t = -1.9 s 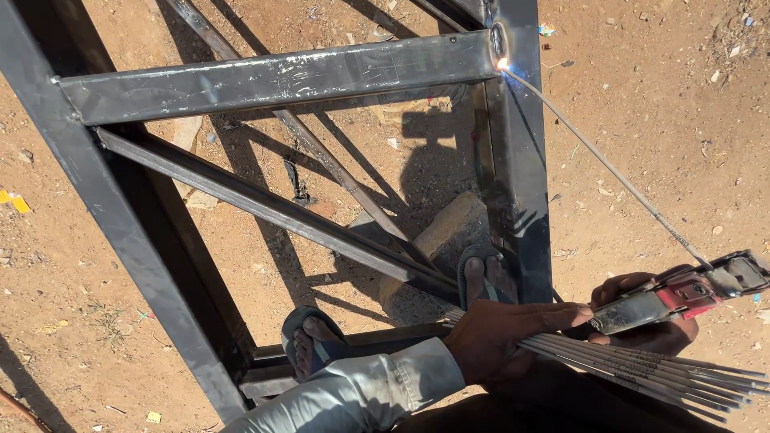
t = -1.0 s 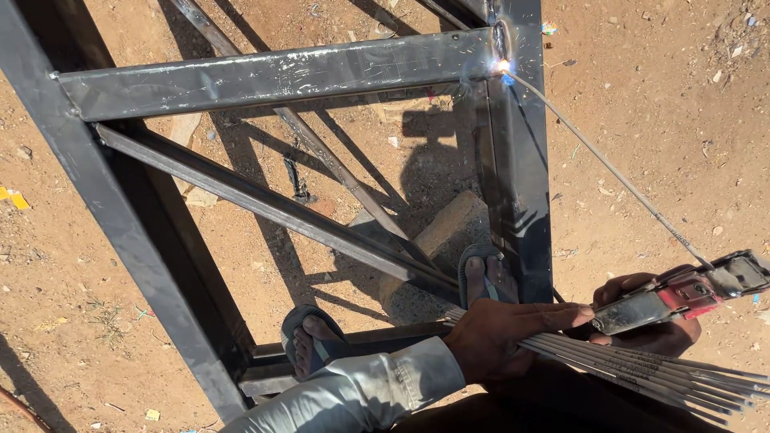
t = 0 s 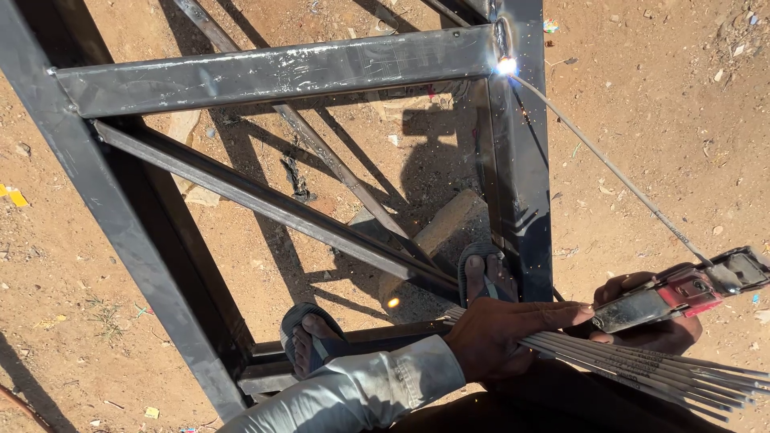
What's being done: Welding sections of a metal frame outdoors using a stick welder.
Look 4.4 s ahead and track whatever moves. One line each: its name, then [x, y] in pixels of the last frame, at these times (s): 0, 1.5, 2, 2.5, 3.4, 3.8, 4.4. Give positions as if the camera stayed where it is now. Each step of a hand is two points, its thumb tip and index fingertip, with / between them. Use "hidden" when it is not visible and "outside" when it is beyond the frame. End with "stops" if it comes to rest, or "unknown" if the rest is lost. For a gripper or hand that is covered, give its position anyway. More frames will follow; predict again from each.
red and black electrode holder with clamped rod: [680, 291] hidden hidden hidden [272, 293] [264, 274] [250, 271]
bundle of grey welding rods: [632, 364] [348, 358] [429, 331] [247, 243] [180, 302] [180, 306] [182, 296]
left hand: [548, 344]/[582, 309] [293, 414]/[301, 387] [362, 361]/[379, 307] [285, 310]/[311, 276] [225, 321]/[247, 307] [223, 318]/[235, 292] [226, 308]/[237, 282]

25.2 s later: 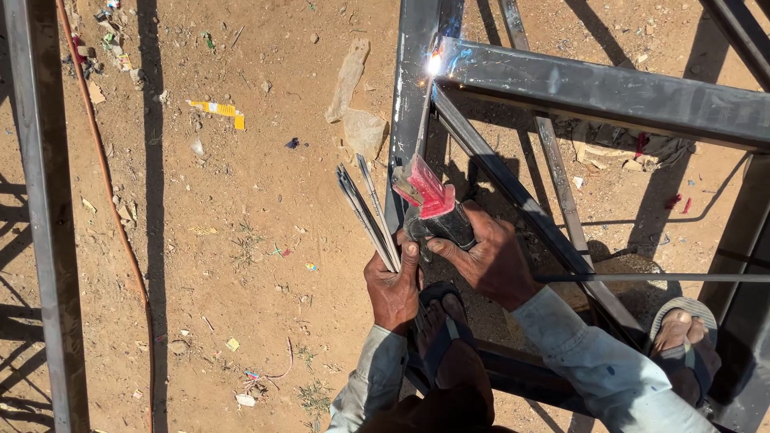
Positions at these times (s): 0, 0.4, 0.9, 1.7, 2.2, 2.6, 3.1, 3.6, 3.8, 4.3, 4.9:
right hand: [431, 249]/[446, 217] [430, 248]/[452, 213] [430, 246]/[451, 224] [432, 251]/[463, 238] [432, 245]/[453, 208] [430, 246]/[455, 209] [433, 247]/[456, 208] [449, 245]/[437, 225] stops

